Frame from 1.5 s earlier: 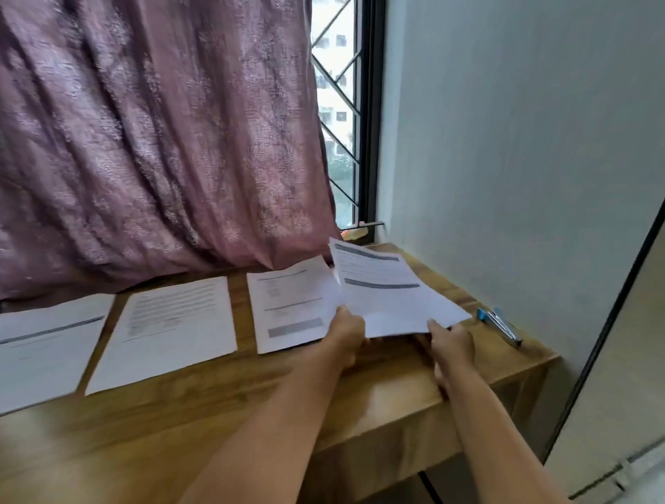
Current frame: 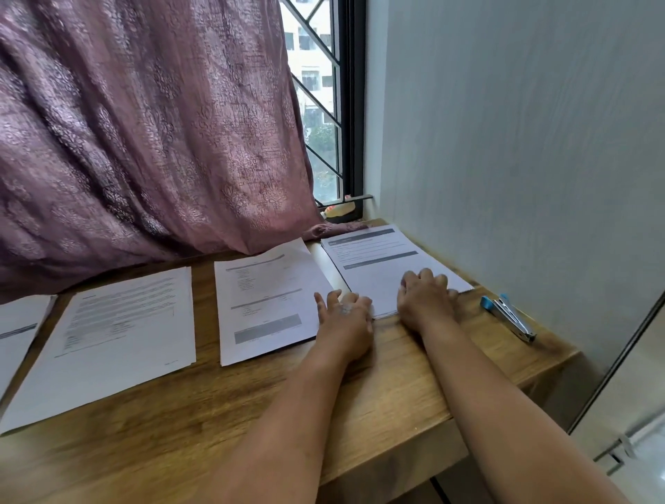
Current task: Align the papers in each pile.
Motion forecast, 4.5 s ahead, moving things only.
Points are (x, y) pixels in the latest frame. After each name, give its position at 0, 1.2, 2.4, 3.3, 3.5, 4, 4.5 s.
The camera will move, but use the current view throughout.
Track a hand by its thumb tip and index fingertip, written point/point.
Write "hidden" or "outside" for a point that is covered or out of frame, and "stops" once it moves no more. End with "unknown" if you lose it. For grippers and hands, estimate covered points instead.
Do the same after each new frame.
left hand: (368, 307)/(370, 297) outside outside (39, 493)/(50, 462) (131, 440)/(150, 419) (135, 412)/(133, 377) (141, 403)/(137, 372)
right hand: (404, 283)/(406, 280) outside outside (149, 483)/(180, 388) (169, 460)/(194, 426) (162, 420)/(169, 382) (186, 401)/(196, 331)

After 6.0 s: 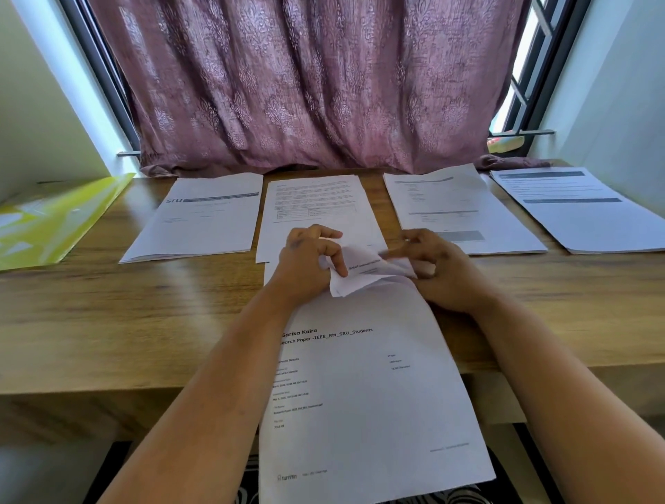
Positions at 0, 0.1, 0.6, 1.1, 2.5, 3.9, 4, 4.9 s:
left hand: (338, 274)/(343, 273) (342, 277)/(343, 273) (338, 268)/(338, 253) (343, 278)/(346, 274) (337, 266)/(339, 265) (337, 268)/(344, 243) (336, 271)/(348, 259) (348, 270)/(346, 264)
right hand: (391, 282)/(382, 248) (393, 276)/(399, 212) (401, 256)/(412, 205) (391, 279)/(388, 237) (394, 274)/(402, 215) (424, 233)/(419, 217) (443, 235)/(430, 216) (409, 265)/(422, 233)

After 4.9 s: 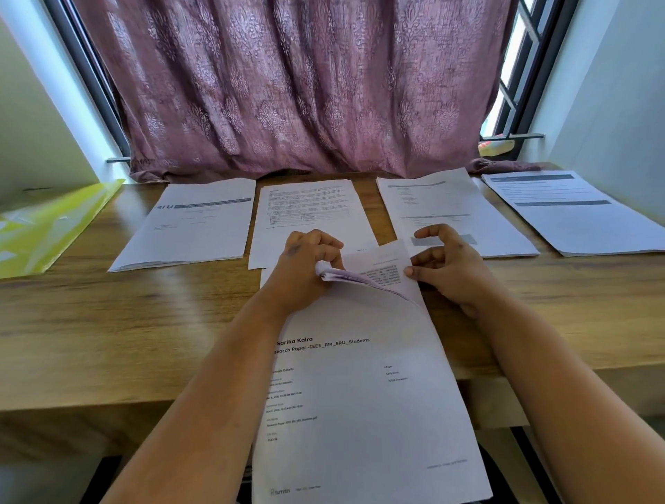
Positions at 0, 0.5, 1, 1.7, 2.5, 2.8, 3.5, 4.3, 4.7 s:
paper stack with plain title page: (357, 368) (357, 363) (359, 327) (374, 261) (380, 226) (338, 232) (392, 162) (400, 196) (393, 227)
left hand: (343, 276)/(340, 270) (343, 258)/(343, 248) (297, 223)/(296, 225) (221, 230)/(219, 219) (193, 247)/(194, 243) (302, 261)/(295, 248) (293, 174)/(292, 148) (304, 262)/(311, 243) (285, 262)/(297, 245)
right hand: (403, 270)/(416, 237) (406, 240)/(389, 247) (432, 333)/(409, 302) (497, 231)/(511, 211) (471, 285)/(464, 266) (410, 312)/(410, 287) (475, 195)/(471, 170) (467, 267)/(458, 244) (473, 237)/(485, 211)

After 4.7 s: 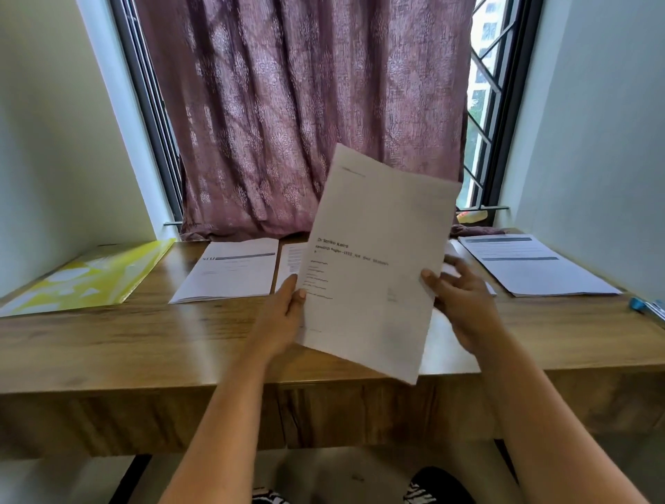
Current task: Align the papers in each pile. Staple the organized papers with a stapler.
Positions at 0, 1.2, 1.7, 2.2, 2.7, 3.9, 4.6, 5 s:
paper stack with plain title page: (374, 265) (373, 252) (375, 266) (377, 307) (382, 359) (427, 390) (361, 396) (366, 390)
blue and silver stapler: (649, 309) (649, 309) (649, 309) (649, 309) (649, 309) (506, 271) (391, 263) (381, 266)
left hand: (305, 286)/(312, 276) (296, 265)/(291, 254) (304, 288)/(296, 273) (307, 311)/(289, 294) (388, 275)/(387, 285) (414, 303)/(422, 312) (335, 303)/(336, 304) (333, 305)/(346, 308)
right hand: (424, 271)/(434, 257) (446, 279)/(442, 264) (442, 298)/(439, 283) (453, 312)/(443, 304) (460, 332)/(448, 326) (492, 289)/(496, 269) (394, 263)/(394, 262) (386, 262)/(382, 261)

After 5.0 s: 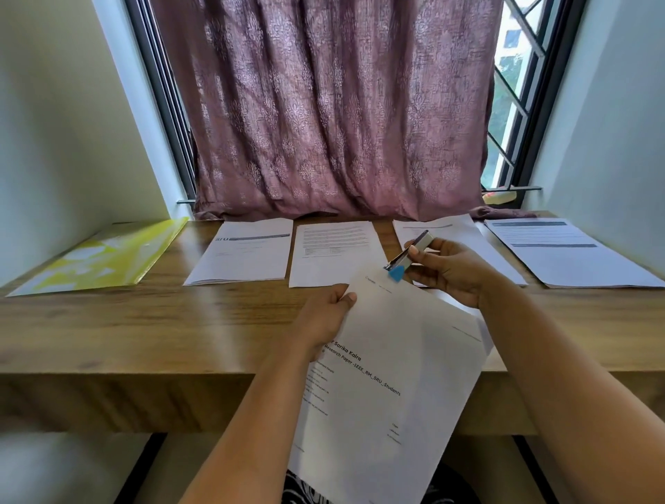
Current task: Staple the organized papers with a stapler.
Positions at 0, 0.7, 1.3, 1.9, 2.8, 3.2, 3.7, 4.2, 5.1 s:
paper stack with plain title page: (387, 385) (393, 376) (393, 376) (393, 380) (398, 396) (392, 383) (376, 346) (343, 303) (218, 274)
blue and silver stapler: (408, 256) (412, 249) (411, 247) (396, 252) (415, 245) (465, 284) (472, 296) (478, 307) (478, 307)
left hand: (353, 294)/(366, 297) (358, 288)/(371, 291) (357, 287)/(370, 288) (359, 288)/(373, 291) (378, 307)/(365, 286) (363, 293)/(361, 291) (319, 265)/(323, 265) (279, 247)/(283, 250) (161, 321)/(158, 299)
right hand: (411, 250)/(406, 248) (417, 245)/(409, 237) (414, 243)/(405, 238) (393, 247)/(390, 245) (412, 237)/(407, 241) (457, 294)/(463, 284) (456, 272)/(436, 286) (402, 309)/(396, 293) (263, 301)/(270, 291)

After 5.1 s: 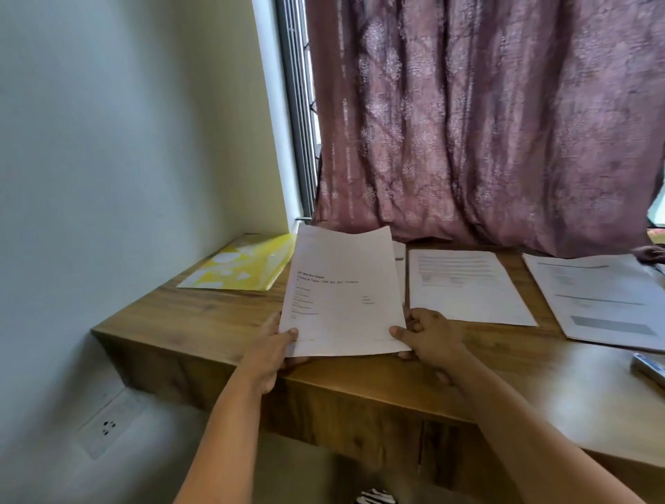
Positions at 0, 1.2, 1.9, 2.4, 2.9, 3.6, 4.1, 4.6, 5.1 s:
paper stack with plain title page: (343, 291) (279, 261) stops
paper stack with sru logo: (400, 265) (400, 265) (400, 265) (400, 265) (377, 246) (430, 266) outside outside outside
left hand: (297, 329)/(294, 308) (218, 290)/(213, 276) (256, 284)/(255, 287) (341, 284)/(314, 279) (342, 273)/(328, 275) (353, 314)/(337, 291) (431, 237)/(426, 215) (451, 286)/(456, 271) (429, 308)/(423, 301)
right hand: (391, 326)/(397, 316) (305, 271)/(302, 276) (357, 280)/(346, 268) (403, 290)/(394, 292) (404, 285)/(396, 284) (431, 272)/(432, 263) (607, 260)/(607, 239) (598, 302)/(594, 284) (548, 335)/(541, 327)

